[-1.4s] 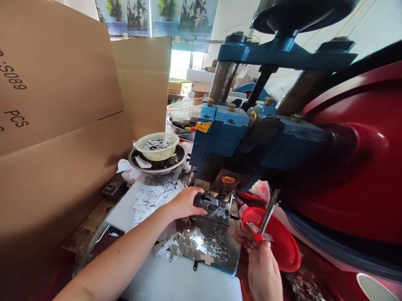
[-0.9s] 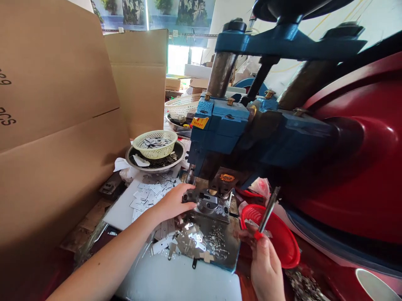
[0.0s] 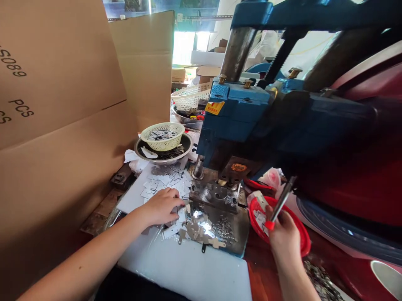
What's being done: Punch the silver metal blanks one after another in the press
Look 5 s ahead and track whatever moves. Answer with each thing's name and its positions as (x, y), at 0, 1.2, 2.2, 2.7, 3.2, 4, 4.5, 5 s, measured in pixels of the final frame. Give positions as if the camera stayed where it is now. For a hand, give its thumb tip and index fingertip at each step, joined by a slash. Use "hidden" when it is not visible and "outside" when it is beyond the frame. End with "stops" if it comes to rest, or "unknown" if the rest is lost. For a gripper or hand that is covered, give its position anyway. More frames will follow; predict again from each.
left hand: (177, 215)/(184, 206) (207, 240)/(207, 241) (204, 238)/(205, 239) (201, 233)/(203, 238) (203, 242)/(202, 248) (202, 239)/(201, 244) (202, 234)/(202, 242) (199, 229)/(199, 238)
right hand: (265, 206)/(264, 208) (213, 224)/(209, 222) (225, 214)/(220, 213) (224, 236)/(215, 231) (220, 243)/(211, 238) (218, 243)/(208, 235) (222, 258)/(211, 246) (219, 236)/(212, 229)

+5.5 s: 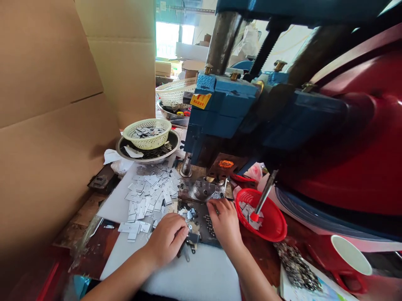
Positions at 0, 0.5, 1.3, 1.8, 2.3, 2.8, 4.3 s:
silver metal blank: hidden hidden (198, 223) (206, 200) (206, 180) (206, 185) (206, 185)
left hand: (188, 226)/(186, 236) (181, 214)/(181, 220) (189, 220)/(191, 204) (201, 201)/(205, 200) (202, 182)/(208, 178) (188, 194)/(191, 195) (183, 205)/(187, 202)
right hand: (210, 202)/(207, 203) (209, 193)/(207, 183) (209, 228)/(201, 228) (211, 202)/(208, 198) (211, 183)/(210, 181) (221, 202)/(218, 199) (220, 193)/(217, 192)

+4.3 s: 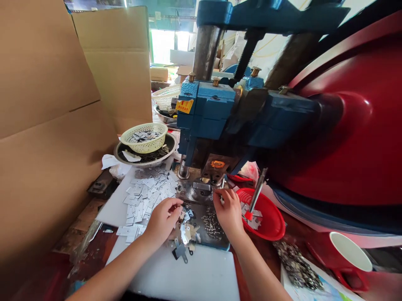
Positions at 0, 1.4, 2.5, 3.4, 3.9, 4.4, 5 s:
left hand: (179, 207)/(183, 204) (195, 183)/(198, 181) (196, 182)/(200, 181) (196, 203)/(194, 184) (198, 196)/(195, 181) (154, 210)/(157, 206) (135, 226)/(134, 220)
right hand: (216, 193)/(213, 193) (203, 194)/(202, 186) (203, 195)/(202, 188) (251, 218)/(235, 209) unknown

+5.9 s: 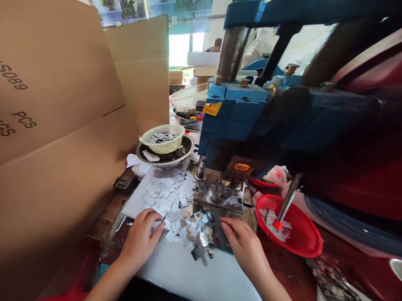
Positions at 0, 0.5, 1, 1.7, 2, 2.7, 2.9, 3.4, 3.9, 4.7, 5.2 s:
silver metal blank: hidden hidden hidden hidden (178, 192) (203, 209) (207, 211) (212, 216) (218, 201) (222, 188) (220, 189)
left hand: (161, 223)/(162, 218) (164, 216)/(161, 196) (170, 208)/(167, 191) (173, 195)/(175, 197) (171, 194)/(174, 195) (193, 207)/(197, 208) (197, 209)/(201, 209) (205, 212)/(206, 206) (216, 200)/(215, 201) (211, 182)/(213, 175) (203, 249)/(211, 245)
right hand: (224, 225)/(220, 221) (220, 236)/(215, 234) (216, 237)/(211, 234) (228, 226)/(224, 225) (223, 219)/(220, 222) (231, 194)/(222, 187) (229, 200)/(221, 194) (227, 223)/(219, 219) (228, 205)/(224, 201) (232, 190)/(230, 187) unknown

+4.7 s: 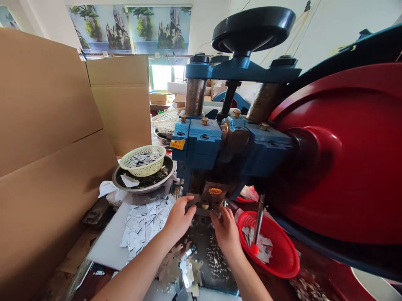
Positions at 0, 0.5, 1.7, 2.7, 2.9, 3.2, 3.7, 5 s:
left hand: (192, 207)/(194, 198) (185, 295)/(194, 287) (186, 290)/(192, 285) (182, 293)/(191, 286) (182, 292)/(191, 285) (182, 292)/(191, 285) (182, 292)/(191, 286) (181, 289)/(190, 284)

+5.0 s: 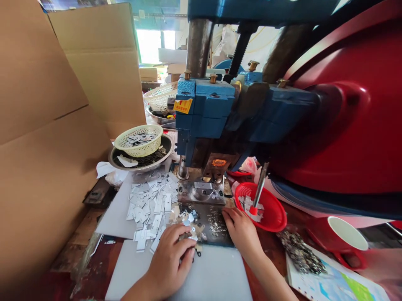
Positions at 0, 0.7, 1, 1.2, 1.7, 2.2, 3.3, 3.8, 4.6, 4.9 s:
left hand: (187, 248)/(195, 243) (178, 219)/(177, 222) (183, 232)/(186, 234) (184, 241)/(189, 242) (182, 239)/(187, 240) (190, 188)/(192, 186) (197, 183)/(199, 180) (186, 185)/(188, 181) (186, 199)/(189, 191) (162, 209)/(166, 204)
right hand: (225, 212)/(221, 212) (223, 227)/(219, 226) (232, 212)/(227, 210) (229, 205)/(224, 202) (225, 204)/(221, 203) (208, 182)/(207, 185) (207, 192)/(204, 186) (236, 204)/(230, 199) (255, 212)/(243, 212) (253, 207)/(240, 201)

